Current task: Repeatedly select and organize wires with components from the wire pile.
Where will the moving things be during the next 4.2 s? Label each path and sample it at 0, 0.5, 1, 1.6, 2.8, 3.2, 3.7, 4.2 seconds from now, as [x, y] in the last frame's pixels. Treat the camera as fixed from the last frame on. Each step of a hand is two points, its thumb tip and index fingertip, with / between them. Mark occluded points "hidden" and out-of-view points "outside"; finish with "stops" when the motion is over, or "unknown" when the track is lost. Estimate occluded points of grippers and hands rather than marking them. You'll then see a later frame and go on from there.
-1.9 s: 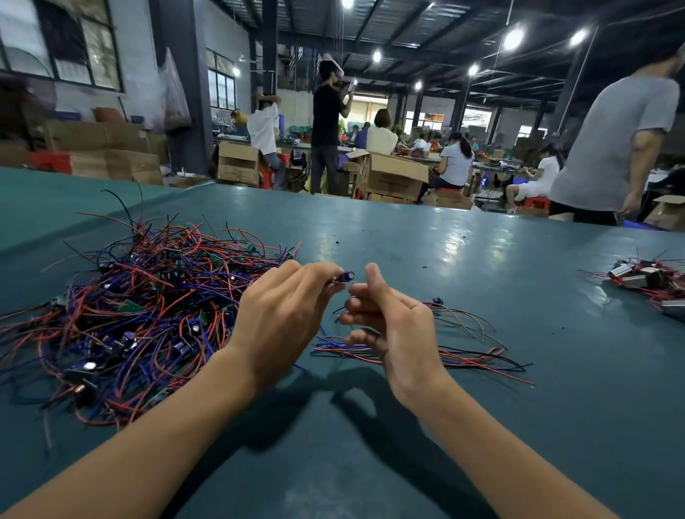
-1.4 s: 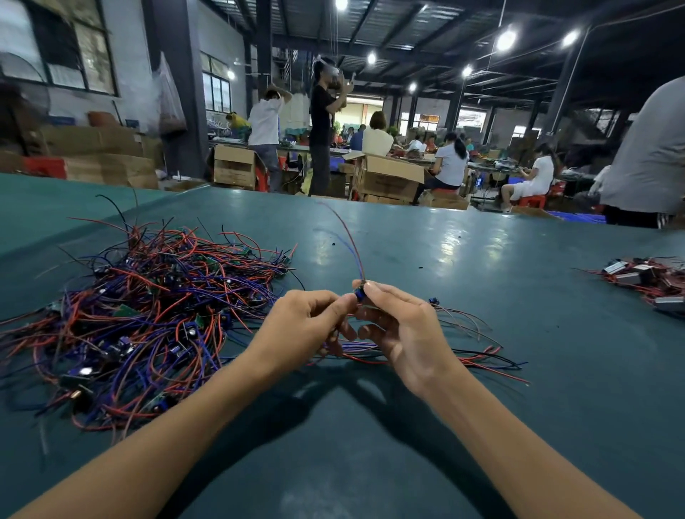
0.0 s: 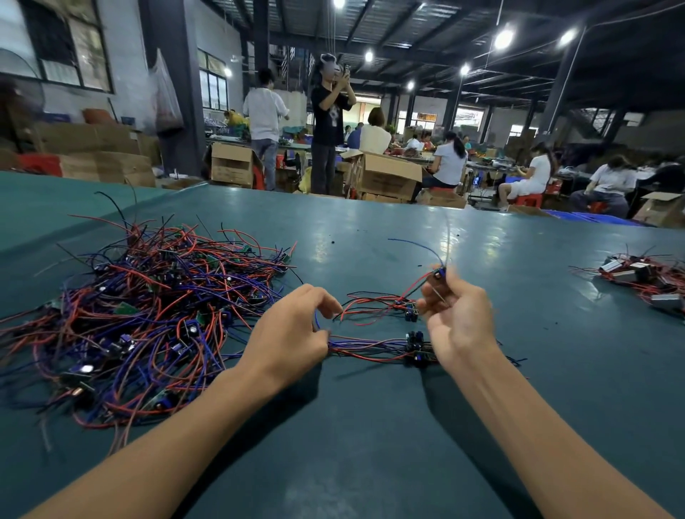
small circuit board with red, black and blue wires: [440, 274] [361, 301] [335, 296] [322, 306] [422, 350] [418, 345] hidden hidden
left hand: [325, 329]/[339, 313] [345, 284]/[360, 298] [311, 260]/[327, 273] [309, 262]/[318, 276] [347, 345]/[350, 341] [233, 293]/[226, 276] [225, 290]/[221, 278] [346, 297]/[354, 295]
right hand: [442, 269]/[430, 270] [359, 284]/[339, 301] [342, 319]/[329, 322] [338, 324]/[335, 329] [458, 358]/[457, 352] [413, 291]/[409, 288] [338, 356]/[330, 350] [340, 336]/[334, 332]

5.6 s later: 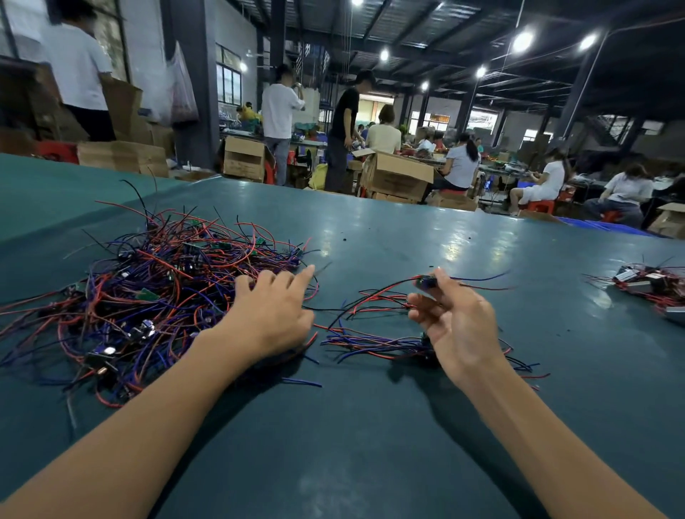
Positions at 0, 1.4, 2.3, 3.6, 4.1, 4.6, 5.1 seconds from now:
small circuit board with red, black and blue wires: [427, 282] [359, 284] [358, 305] [336, 277] [361, 286] [420, 303] [443, 335]
left hand: [304, 305]/[307, 263] [362, 286]/[383, 301] [366, 288]/[375, 311] [344, 266]/[385, 290] [362, 294]/[380, 299] [382, 323]/[390, 321] [365, 319]/[367, 318]
right hand: [434, 272]/[421, 280] [450, 264]/[427, 271] [356, 324]/[342, 329] [381, 298]/[361, 289] [400, 271]/[372, 279] [421, 275]/[416, 284] [488, 323]/[493, 322]

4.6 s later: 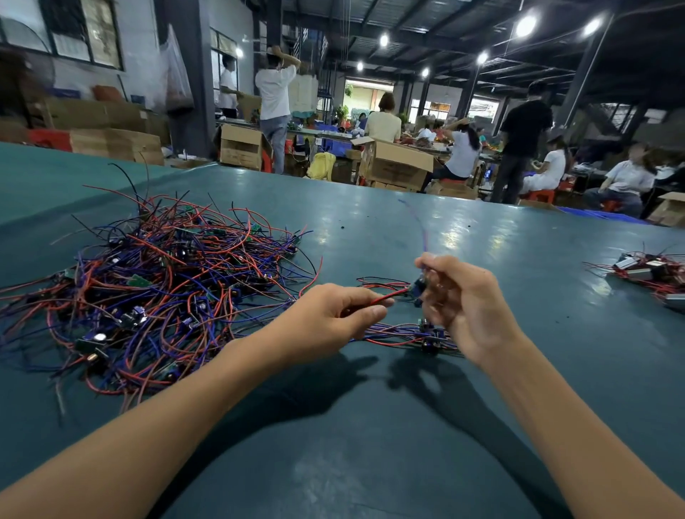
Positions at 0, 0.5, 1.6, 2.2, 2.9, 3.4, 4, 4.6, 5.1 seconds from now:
small circuit board with red, black and blue wires: [417, 288] [441, 321] [431, 324] hidden hidden hidden hidden hidden hidden
small circuit board with red, black and blue wires: hidden hidden hidden [289, 305] [353, 269] [380, 286] [383, 299] [409, 332] [379, 284]
left hand: [378, 309]/[388, 306] [362, 305]/[364, 304] [279, 283]/[278, 262] [269, 277]/[270, 259] [355, 284]/[360, 237] [385, 299]/[381, 292] [388, 296]/[392, 305] [412, 334]/[410, 344] [381, 281]/[387, 289]
right hand: [419, 259]/[414, 268] [487, 309]/[492, 308] [482, 282]/[489, 256] [371, 325]/[352, 323] [375, 276]/[366, 286] [379, 279]/[370, 279] [380, 276]/[373, 294] [434, 271]/[424, 281] [431, 256]/[415, 268]

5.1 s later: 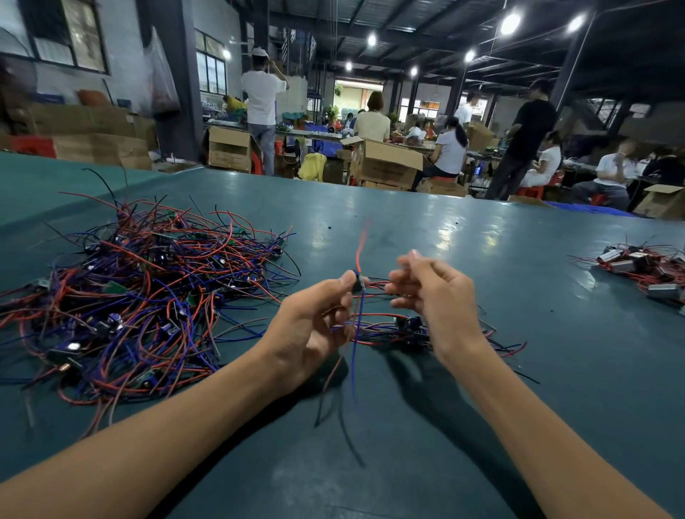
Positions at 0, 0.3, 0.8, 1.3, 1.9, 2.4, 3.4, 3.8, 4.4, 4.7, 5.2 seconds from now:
small circuit board with red, black and blue wires: [356, 284] [346, 277] [336, 280] [302, 259] [352, 289] [359, 291] [423, 319] [419, 336] stops
small circuit board with red, black and blue wires: hidden hidden hidden hidden hidden hidden hidden hidden [269, 294] [291, 253] [317, 261]
left hand: [359, 281]/[367, 289] [346, 269]/[356, 284] [342, 269]/[347, 280] [308, 253]/[313, 264] [355, 291]/[370, 303] [356, 300]/[364, 317] [349, 317]/[371, 309] [314, 298]/[337, 275] [268, 283]/[273, 284] [280, 249]/[283, 249] [324, 264]/[323, 245]
right hand: [412, 254]/[396, 267] [354, 275]/[331, 304] [341, 295]/[329, 310] [328, 331]/[347, 363] [371, 276]/[353, 268] [380, 264]/[368, 275] [482, 280]/[493, 288] [489, 250]/[523, 234] [340, 310]/[330, 287] [333, 325]/[325, 314] [340, 284]/[330, 289]

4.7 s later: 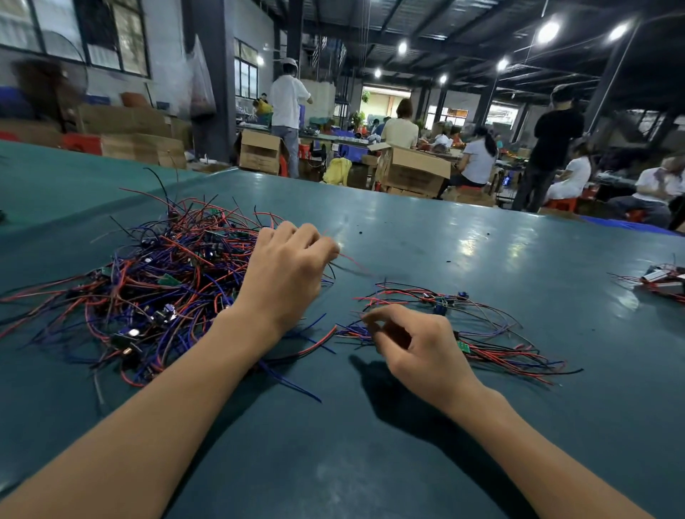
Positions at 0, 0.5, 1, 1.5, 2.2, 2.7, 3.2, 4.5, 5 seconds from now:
small circuit board with red, black and blue wires: [334, 257] [363, 266] [376, 291] [386, 292] [334, 231] [368, 274] [386, 279] [360, 260] [382, 275]
left hand: [325, 252]/[327, 253] [370, 270]/[368, 251] [385, 307]/[376, 278] [393, 299]/[379, 285] [314, 213]/[361, 240] [372, 250]/[394, 274] [381, 258]/[410, 290] [355, 255]/[379, 264] [386, 285]/[378, 266]
right hand: [374, 329]/[366, 319] [384, 289]/[372, 294] [415, 280]/[401, 279] [415, 274]/[403, 282] [486, 249]/[451, 267] [384, 294]/[367, 318] [376, 298]/[365, 312] [417, 270]/[400, 322] [398, 281]/[382, 298]

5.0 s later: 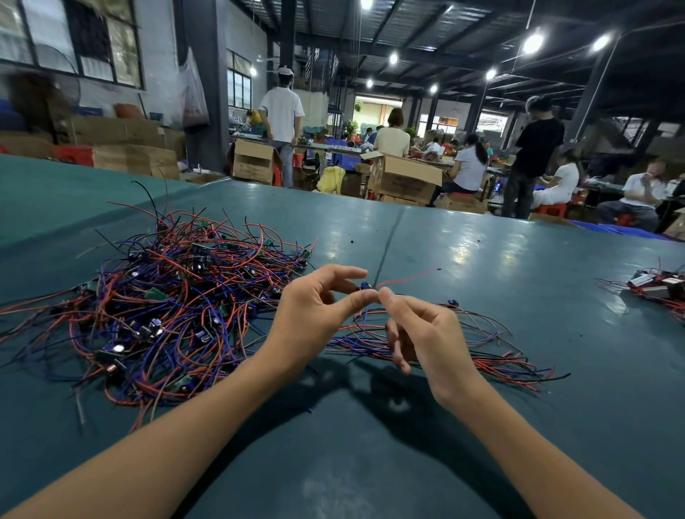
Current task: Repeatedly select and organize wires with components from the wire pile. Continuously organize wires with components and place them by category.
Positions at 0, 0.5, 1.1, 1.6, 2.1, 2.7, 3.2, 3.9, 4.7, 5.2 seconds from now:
small circuit board with red, black and blue wires: [366, 288] [423, 307] [434, 345] [434, 345] [434, 345] [434, 345] [434, 345] [434, 345] hidden hidden
small circuit board with red, black and blue wires: hidden hidden hidden hidden hidden hidden hidden [356, 292] [389, 316] [384, 335]
left hand: [374, 296]/[366, 277] [375, 317]/[378, 307] [360, 332]/[386, 333] [263, 302]/[254, 290] [238, 293]/[247, 294] [241, 306]/[258, 307] [274, 302]/[269, 291] [348, 279]/[372, 249] [390, 320]/[398, 328] [391, 333]/[393, 344]
right hand: [385, 292]/[370, 309] [464, 276]/[446, 287] [524, 306]/[558, 290] [339, 383]/[318, 379] [333, 377]/[322, 371] [331, 369]/[318, 359] [331, 369]/[320, 359] [356, 327]/[348, 324] [387, 297]/[381, 306] [398, 293]/[395, 312]

